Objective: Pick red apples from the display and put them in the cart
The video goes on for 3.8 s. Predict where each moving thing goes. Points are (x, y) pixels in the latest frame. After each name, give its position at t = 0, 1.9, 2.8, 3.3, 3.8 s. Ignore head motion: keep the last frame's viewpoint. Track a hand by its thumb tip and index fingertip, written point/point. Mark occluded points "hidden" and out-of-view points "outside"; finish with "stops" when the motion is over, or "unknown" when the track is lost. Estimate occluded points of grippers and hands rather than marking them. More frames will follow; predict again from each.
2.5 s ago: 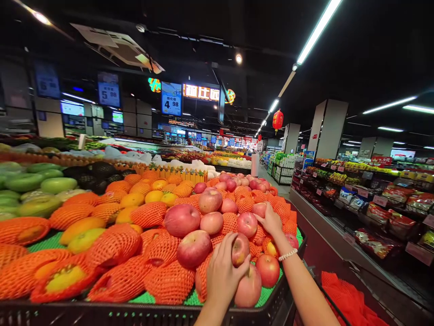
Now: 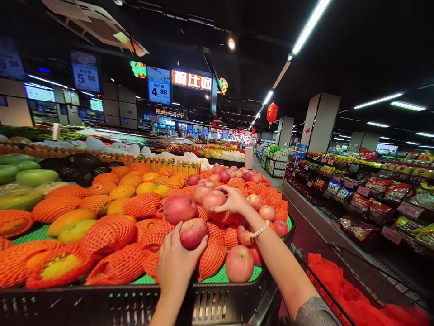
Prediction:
dark red apple: (194, 234) hidden (224, 226) stops
pink-yellow apple: hidden hidden (281, 270) (294, 269) (290, 228)
large red apple: (180, 208) (180, 208) (186, 224) (191, 211) (202, 216)
left hand: (203, 234)/(180, 221) (223, 232)/(220, 216) (197, 223)/(189, 211) (203, 215)/(180, 201) (208, 219)/(189, 209)

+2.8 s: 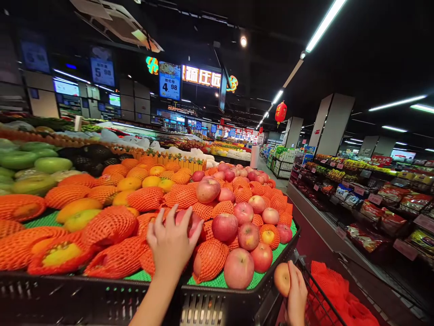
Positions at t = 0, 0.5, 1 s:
pink-yellow apple: (283, 279) (296, 280) (295, 236)
large red apple: (186, 222) (192, 209) (203, 215)
left hand: (198, 221)/(191, 209) (204, 214)/(182, 197) (209, 219)/(191, 206)
right hand: (291, 263)/(288, 263) (290, 291)/(296, 269) (299, 233)/(293, 225)

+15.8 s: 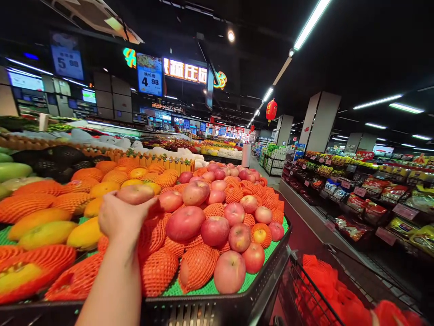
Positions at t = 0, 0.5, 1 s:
dull red apple: (136, 195) (139, 210) (138, 213)
left hand: (159, 193)/(118, 197) (157, 199)/(123, 209) (183, 255)/(173, 247)

